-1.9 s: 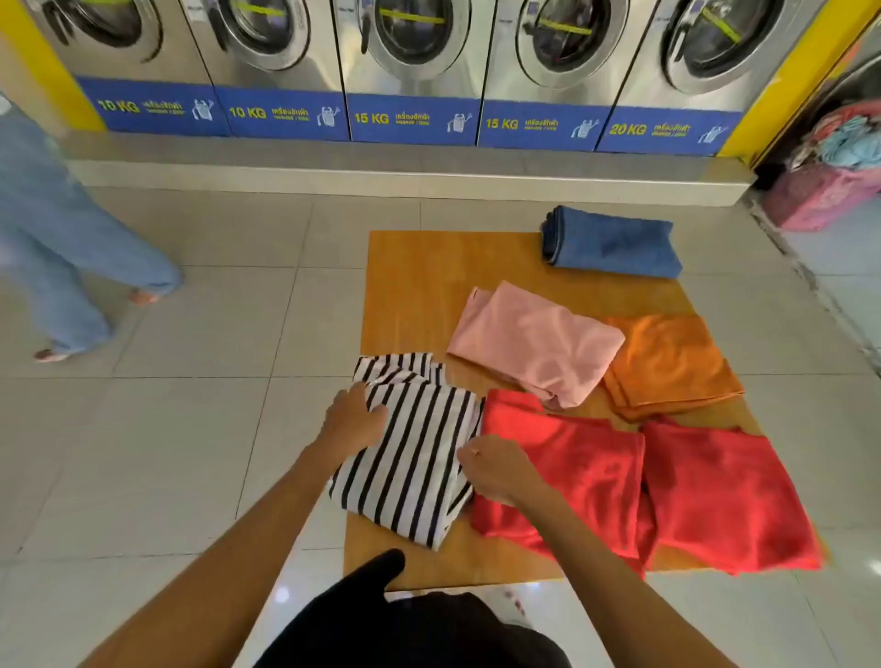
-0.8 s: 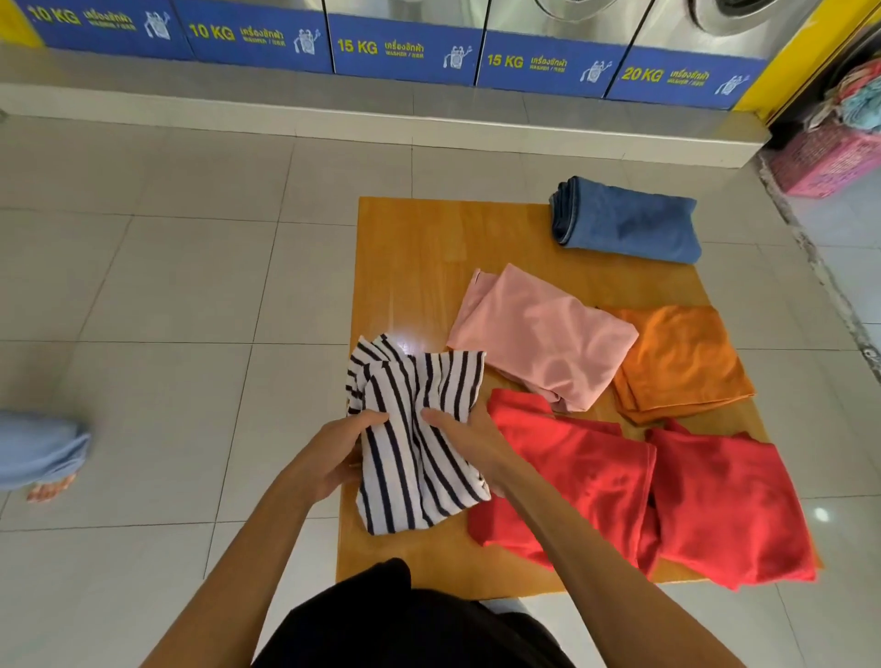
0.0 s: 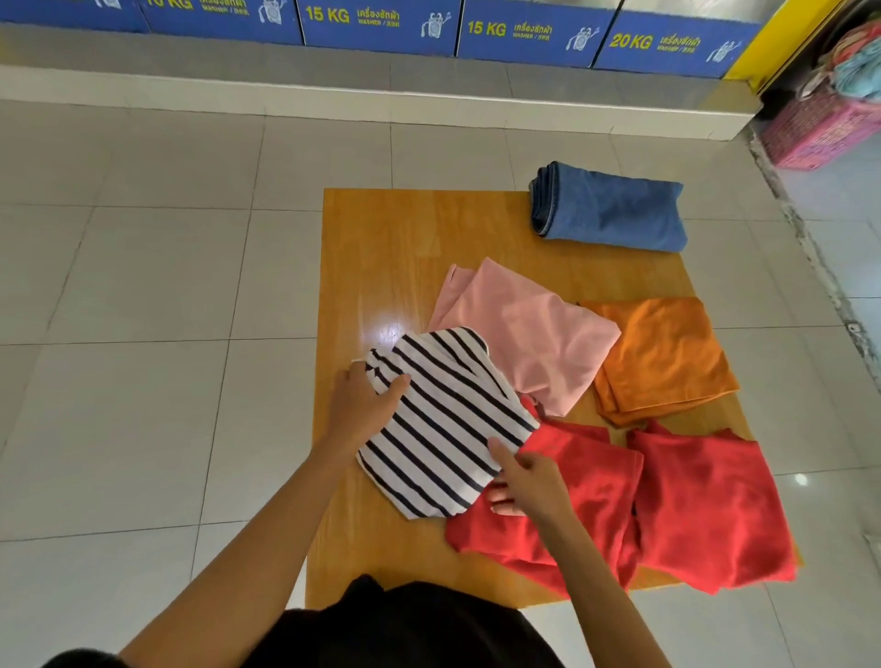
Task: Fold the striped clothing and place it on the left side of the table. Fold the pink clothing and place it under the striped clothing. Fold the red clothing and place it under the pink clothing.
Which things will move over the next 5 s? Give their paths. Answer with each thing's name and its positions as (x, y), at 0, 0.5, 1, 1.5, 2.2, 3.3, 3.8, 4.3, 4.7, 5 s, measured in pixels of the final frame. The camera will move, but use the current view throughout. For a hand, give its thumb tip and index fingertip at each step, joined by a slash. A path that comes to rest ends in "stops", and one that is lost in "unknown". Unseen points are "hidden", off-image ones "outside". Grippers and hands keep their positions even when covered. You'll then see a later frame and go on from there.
black and white striped garment: (443, 420) (430, 383) (395, 215) (389, 232) stops
pink garment: (530, 331) (530, 331) (530, 331) (530, 331) (526, 327) (391, 341) (389, 333) stops
red garment: (571, 496) (571, 496) (571, 496) (571, 496) (571, 496) (571, 496) (571, 496) (543, 498) (481, 509) (408, 473)
left hand: (412, 372)/(380, 365) (379, 357)/(375, 357) (340, 198)/(343, 200) (335, 214)/(324, 232) (467, 301)/(456, 316) (321, 336)/(318, 357) (323, 372)/(294, 358) (511, 453)/(480, 445) (454, 468)/(441, 462) (371, 453)/(363, 436)
right hand: (488, 441)/(499, 468) (481, 341)/(496, 336) (437, 171)/(442, 175) (436, 206)/(445, 217) (595, 345)/(616, 357) (436, 325)/(452, 327) (512, 377)/(517, 369) (595, 507)/(620, 506) (523, 475)/(538, 494) (462, 433)/(477, 423)

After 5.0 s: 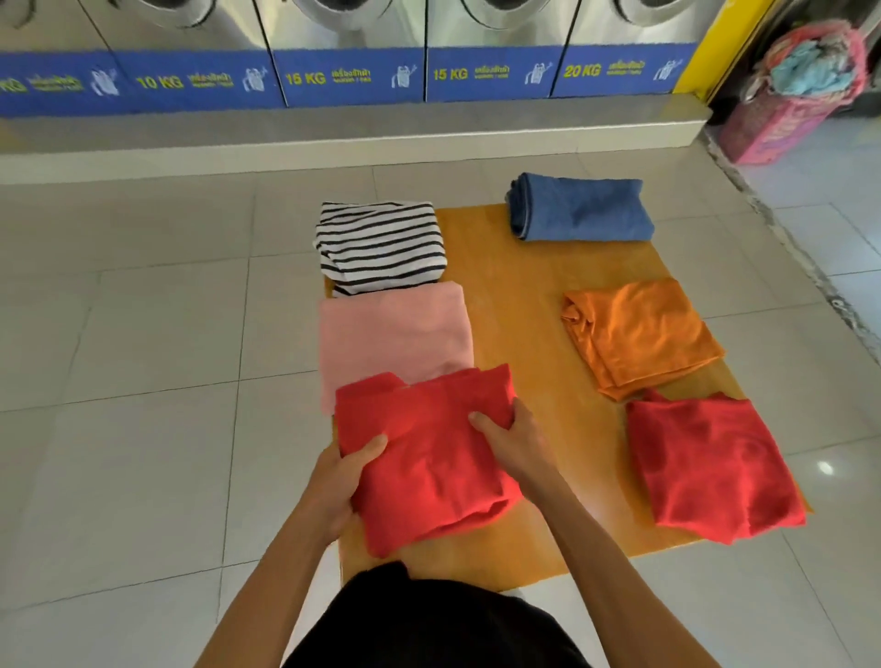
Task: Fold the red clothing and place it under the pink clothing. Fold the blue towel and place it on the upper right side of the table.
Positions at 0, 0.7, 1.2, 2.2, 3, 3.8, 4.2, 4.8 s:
red garment: (427, 455) (413, 448) (411, 454) (393, 458) stops
folded blue towel: (580, 208) (580, 208) (580, 208) (580, 208) (580, 208) (559, 213) (507, 219) (506, 220)
left hand: (390, 439)/(381, 429) (357, 439)/(332, 432) (361, 450)/(340, 442) (411, 389)/(393, 370) (556, 232)/(528, 220) (502, 209)/(495, 216) (447, 215)/(441, 231) (550, 279)/(525, 300)
right hand: (471, 413)/(485, 406) (454, 416)/(471, 423) (460, 430)/(477, 431) (504, 389)/(500, 393) (637, 204)/(649, 208) (603, 182)/(596, 215) (544, 196)/(558, 222) (665, 256)/(664, 260)

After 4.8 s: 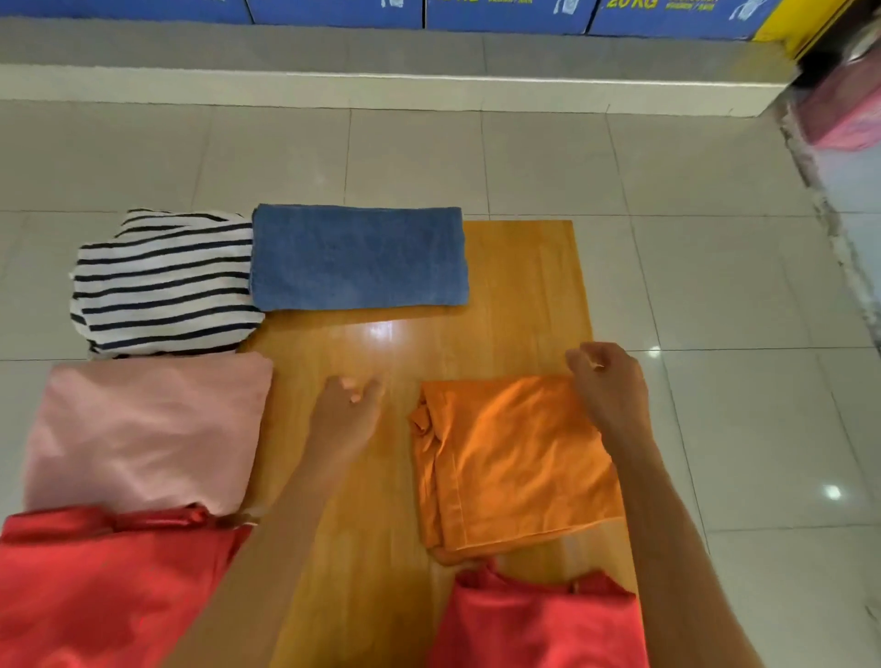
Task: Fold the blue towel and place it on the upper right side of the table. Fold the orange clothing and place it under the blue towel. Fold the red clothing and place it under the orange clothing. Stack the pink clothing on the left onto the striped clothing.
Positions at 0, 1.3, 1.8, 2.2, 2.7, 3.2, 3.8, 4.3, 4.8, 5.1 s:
orange garment: (516, 464) (358, 386) stops
red garment: (540, 623) (540, 623) outside (480, 662) (350, 540) (353, 546) (360, 552) (345, 559) stops
left hand: (382, 371)/(362, 384) (278, 406)/(275, 395) (488, 665)/(453, 647) (452, 658)/(443, 628) (275, 533)/(272, 517) (276, 541)/(241, 510) (328, 592)/(301, 528) (212, 577)/(226, 547) outside (35, 433)/(49, 440)
right hand: (570, 352)/(579, 349) (420, 380)/(437, 386) (601, 614)/(620, 593) (530, 666)/(546, 666) (395, 509)/(413, 502) (398, 511)/(414, 505) (395, 522)/(411, 507) (351, 502)/(363, 466) (209, 485)/(206, 518) (173, 448)/(218, 435)

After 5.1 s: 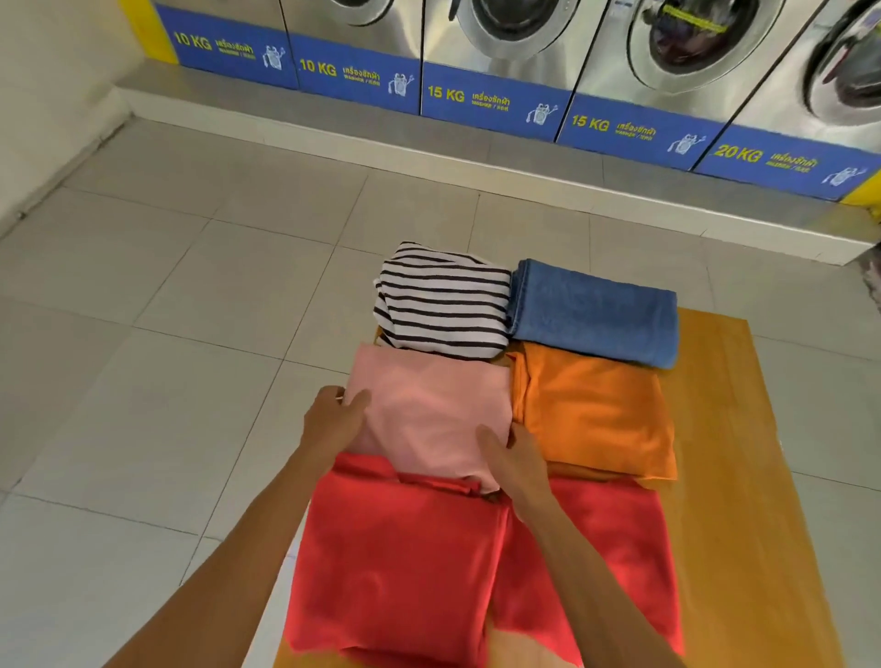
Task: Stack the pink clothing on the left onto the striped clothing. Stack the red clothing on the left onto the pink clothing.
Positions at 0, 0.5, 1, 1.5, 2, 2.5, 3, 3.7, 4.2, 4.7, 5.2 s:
pink garment: (429, 413) (428, 417) (434, 320) (441, 299) (440, 297) (368, 333) stops
red garment: (396, 565) (396, 565) (396, 565) (396, 565) (396, 565) (398, 560) (399, 560) (440, 348) (454, 270) (464, 264) (484, 287)
left hand: (366, 391)/(351, 400) (386, 374)/(365, 393) (374, 261)/(384, 300) (397, 257)/(388, 281) (368, 274)/(372, 280) (343, 483)/(321, 482) (372, 511)/(347, 504) (382, 319)/(381, 317) (407, 254)/(393, 272) (385, 290)/(384, 301) (549, 381)/(531, 390)
right hand: (478, 427)/(485, 428) (464, 402)/(476, 413) (497, 302)/(491, 310) (503, 270)/(499, 291) (509, 291)/(505, 306) (503, 462)/(500, 492) (435, 524)/(452, 535) (496, 330)/(491, 337) (504, 262)/(498, 274) (528, 294)/(524, 298) (619, 399)/(647, 427)

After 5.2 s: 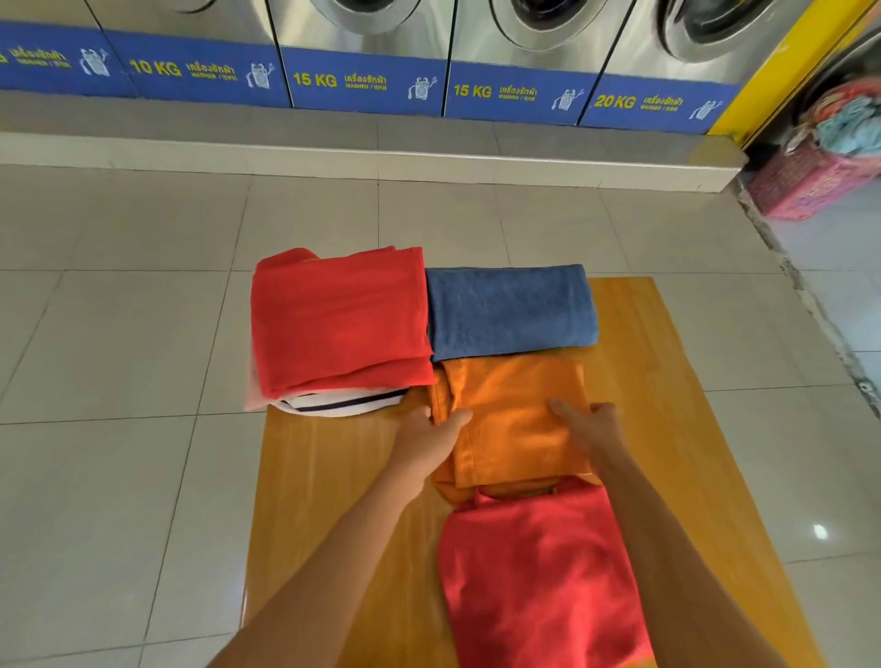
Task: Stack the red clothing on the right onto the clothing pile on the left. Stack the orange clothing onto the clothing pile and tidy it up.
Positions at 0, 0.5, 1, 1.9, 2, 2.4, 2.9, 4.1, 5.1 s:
orange garment: (513, 420) (513, 420) (513, 420) (513, 420) (513, 420) (513, 420) (513, 420) (454, 563) (321, 274)
red garment: (541, 578) (541, 578) (486, 584) (345, 317) (345, 314) (333, 298) (337, 332) stops
left hand: (470, 405)/(455, 416) (467, 515)/(445, 531) (468, 563)/(454, 569) (292, 293)/(283, 300) (287, 283)/(283, 291) (276, 277)/(274, 294) (229, 375)/(248, 380) (386, 491)/(373, 515) (222, 215)/(211, 218)
right hand: (548, 398)/(581, 415) (571, 509)/(608, 501) (543, 580)/(536, 559) (403, 277)/(417, 284) (406, 270)/(415, 282) (405, 259)/(409, 283) (520, 330)/(515, 342) (482, 523)/(493, 489) (381, 208)/(381, 232)

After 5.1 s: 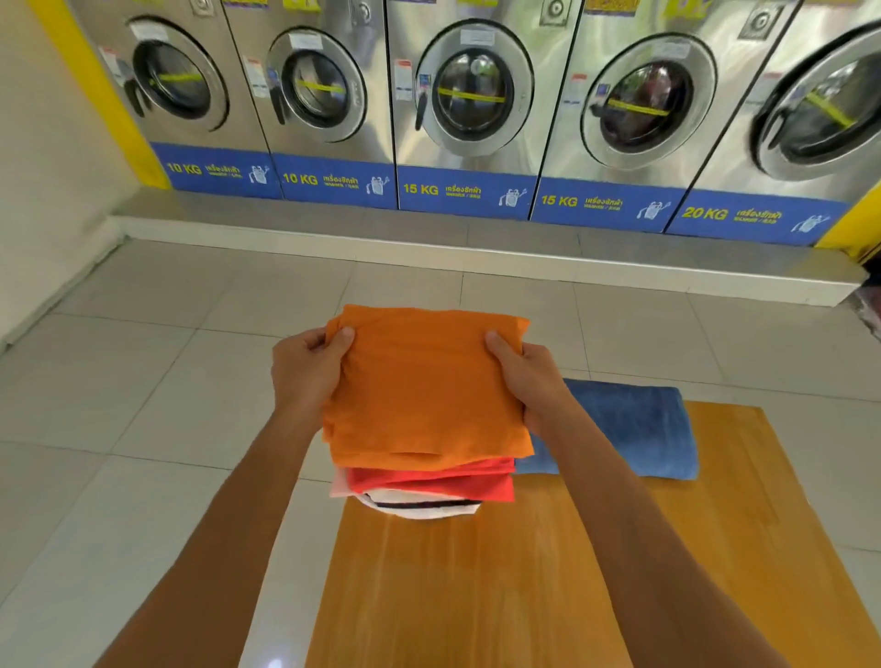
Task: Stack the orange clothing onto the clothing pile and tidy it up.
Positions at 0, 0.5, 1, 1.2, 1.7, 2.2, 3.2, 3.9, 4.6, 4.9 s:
orange garment: (427, 386) (435, 400) (435, 400) (434, 402) (428, 402) (421, 401) (429, 402) stops
left hand: (351, 325)/(340, 324) (345, 349)/(353, 358) (476, 395)/(448, 348) (474, 401)/(443, 347) (516, 456)/(523, 404) (497, 410)/(507, 378) (388, 337)/(371, 329) (378, 338)/(372, 342) (379, 333)/(370, 334) (363, 338)/(350, 334)
right hand: (486, 328)/(481, 347) (511, 347)/(518, 356) (497, 329)/(504, 341) (518, 339)/(504, 344) (511, 356)/(494, 348) (499, 355)/(489, 350) (460, 325)/(458, 316) (416, 396)/(425, 360) (412, 394)/(422, 356) (402, 404)/(428, 353)

